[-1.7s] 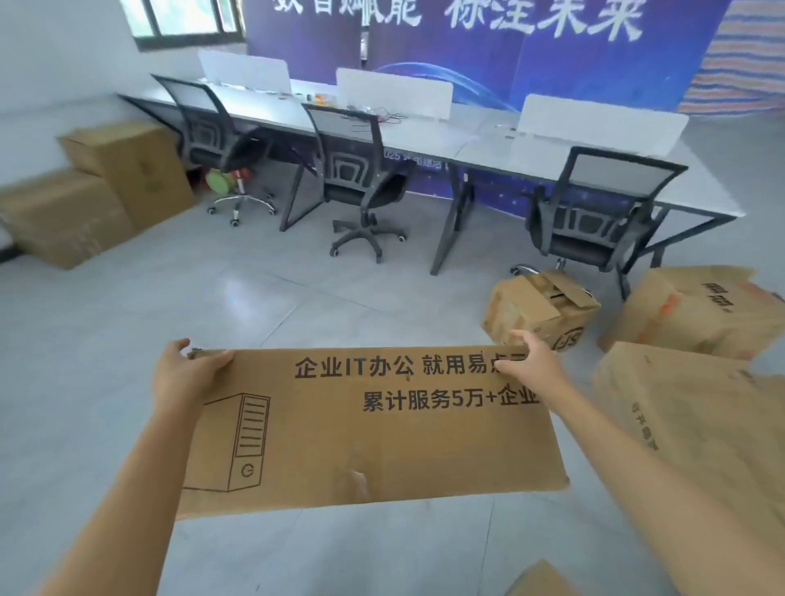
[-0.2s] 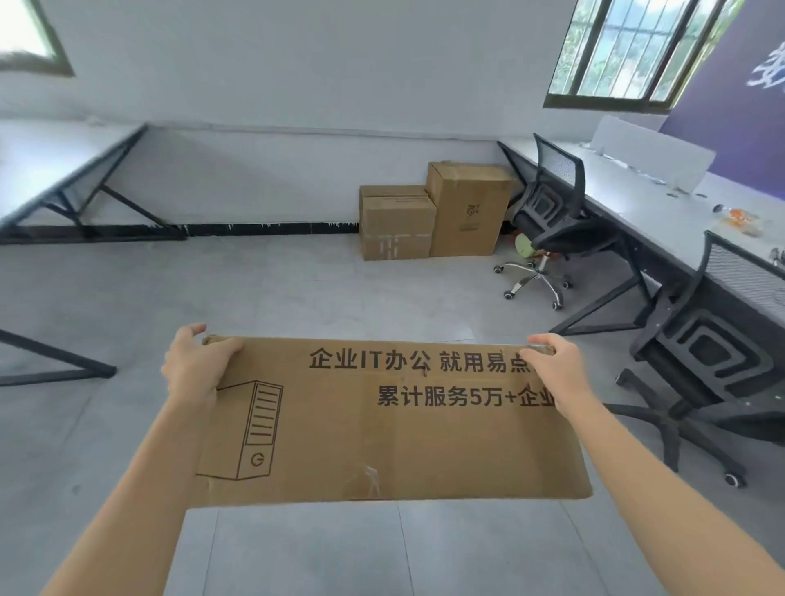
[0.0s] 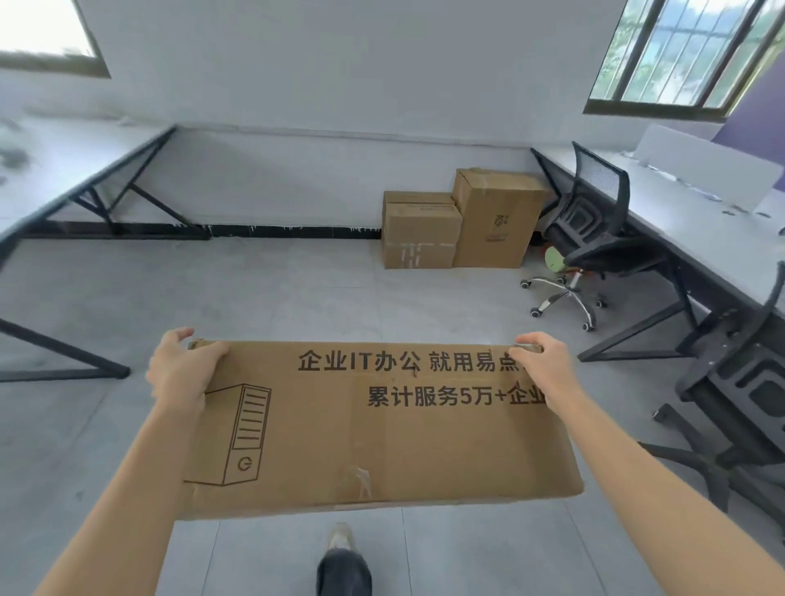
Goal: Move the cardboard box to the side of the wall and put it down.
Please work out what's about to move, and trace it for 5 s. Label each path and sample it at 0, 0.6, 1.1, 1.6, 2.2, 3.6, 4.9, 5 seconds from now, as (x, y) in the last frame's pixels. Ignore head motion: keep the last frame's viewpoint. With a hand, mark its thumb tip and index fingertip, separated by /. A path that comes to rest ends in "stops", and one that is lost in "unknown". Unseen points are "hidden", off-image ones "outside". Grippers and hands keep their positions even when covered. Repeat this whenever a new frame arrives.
brown cardboard computer box with printed text: (378, 425) (365, 263) (372, 212) (353, 183) (346, 156) (335, 154) (350, 188) (349, 182)
left hand: (222, 341)/(190, 327) (272, 224)/(251, 216) (296, 181)/(279, 178) (291, 162)/(276, 160) (298, 137)/(286, 135) (300, 148)/(291, 147) (321, 190)/(317, 190) (323, 185)/(319, 186)
right hand: (509, 351)/(511, 343) (447, 235)/(447, 233) (425, 185)/(423, 185) (394, 160)/(392, 158) (383, 141)/(382, 142) (368, 148)/(368, 151) (372, 185)/(373, 187) (371, 179)/(372, 181)

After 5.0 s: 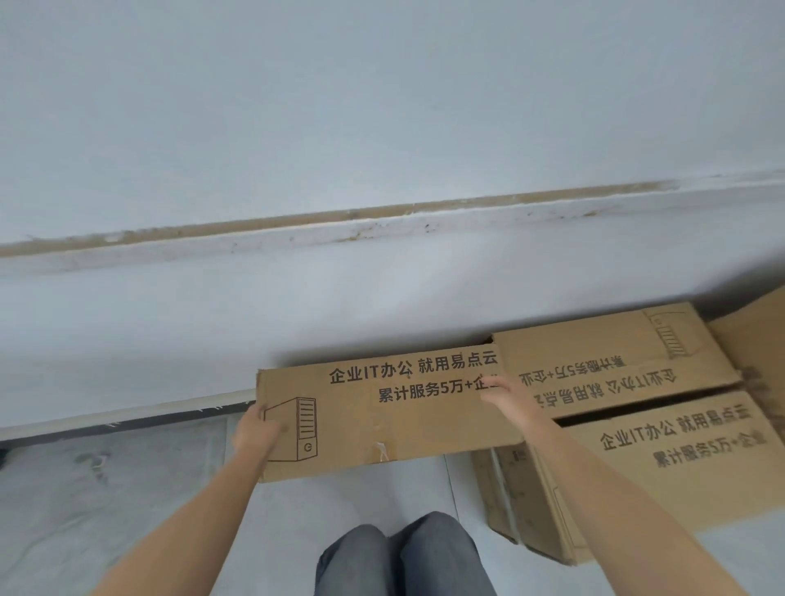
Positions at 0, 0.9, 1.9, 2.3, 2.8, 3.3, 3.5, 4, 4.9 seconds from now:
brown cardboard computer box with printed text: (386, 409) (400, 560) hidden hidden hidden hidden hidden hidden hidden
left hand: (281, 426)/(264, 401) (667, 480)/(680, 459) unknown

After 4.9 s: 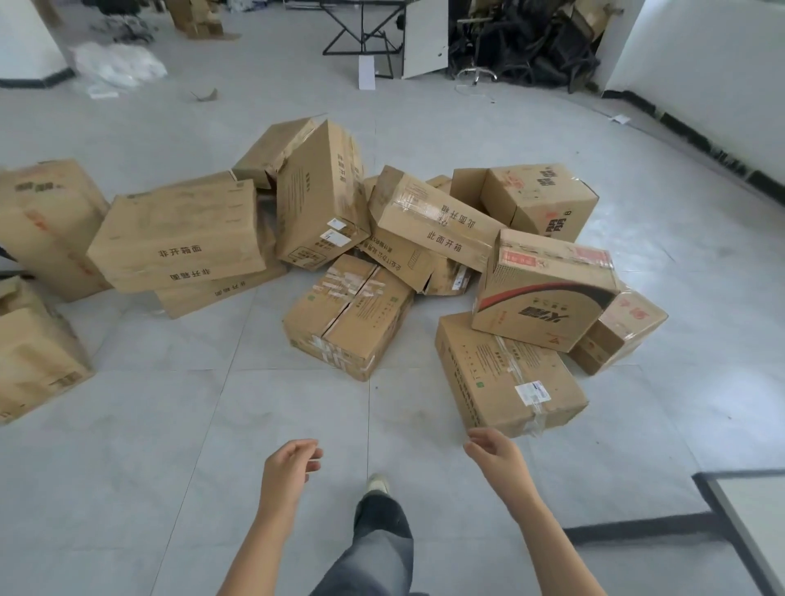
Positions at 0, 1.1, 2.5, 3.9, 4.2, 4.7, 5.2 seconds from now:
brown cardboard computer box with white tape strips: (348, 315) (348, 315) (355, 312) (340, 314) (336, 316) (337, 317) (330, 310)
left hand: (312, 447)/(322, 449) (355, 233)/(362, 232) (360, 349)/(353, 358) (311, 352)/(304, 362) (303, 355)/(296, 361) (272, 319)/(261, 323) (272, 315)/(267, 323)
right hand: (466, 447)/(464, 438) (433, 235)/(429, 234) (376, 320)/(378, 307) (389, 311)/(396, 297) (390, 313)/(392, 300) (375, 266)/(377, 257) (376, 265)/(386, 269)

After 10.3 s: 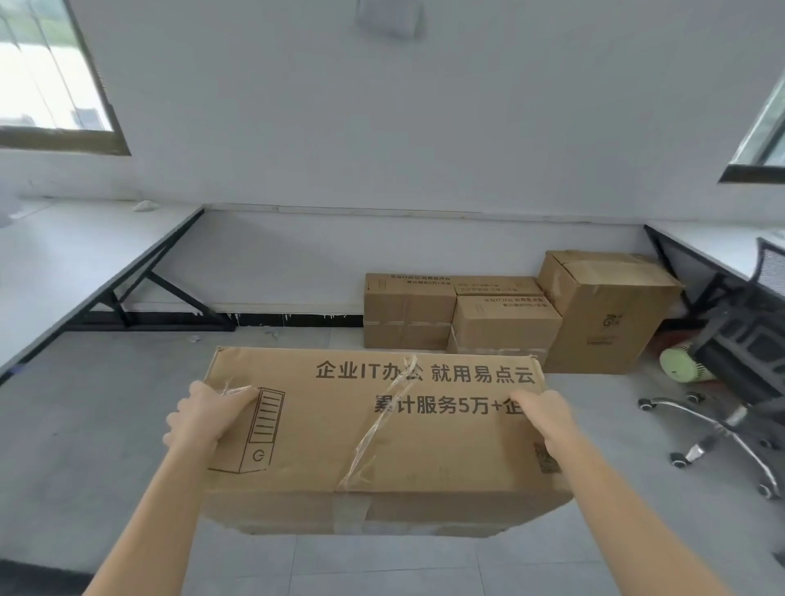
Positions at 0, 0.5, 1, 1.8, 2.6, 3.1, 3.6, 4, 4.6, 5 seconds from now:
brown cardboard computer box with white tape strips: (383, 437) (422, 337) (393, 283) (403, 263) (407, 293) (410, 308) (410, 311) (413, 295) (414, 259) (414, 259)
left hand: (253, 382)/(207, 390) (332, 304)/(305, 323) (324, 260)/(306, 280) (346, 249)/(337, 258) (363, 288)/(360, 290) (375, 307)/(365, 302) (372, 308)/(359, 302) (376, 292)/(368, 289) (428, 238)/(428, 237) (441, 246)/(447, 247)
right hand: (511, 395)/(515, 401) (498, 297)/(511, 306) (453, 262)/(465, 270) (452, 261)/(460, 268) (449, 294)/(453, 296) (448, 306)/(459, 306) (450, 305)/(459, 305) (457, 297)/(459, 296) (473, 248)/(481, 249) (471, 269)/(481, 269)

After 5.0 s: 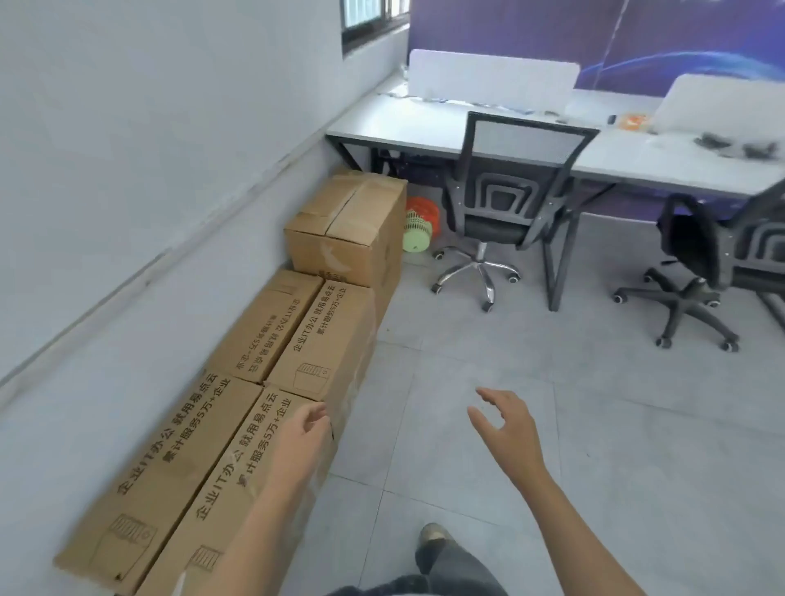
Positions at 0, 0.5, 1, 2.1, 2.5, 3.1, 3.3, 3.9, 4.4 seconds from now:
left hand: (326, 418)/(332, 406) (487, 547)/(496, 541) outside outside outside outside outside outside outside
right hand: (467, 411)/(470, 391) outside outside unknown

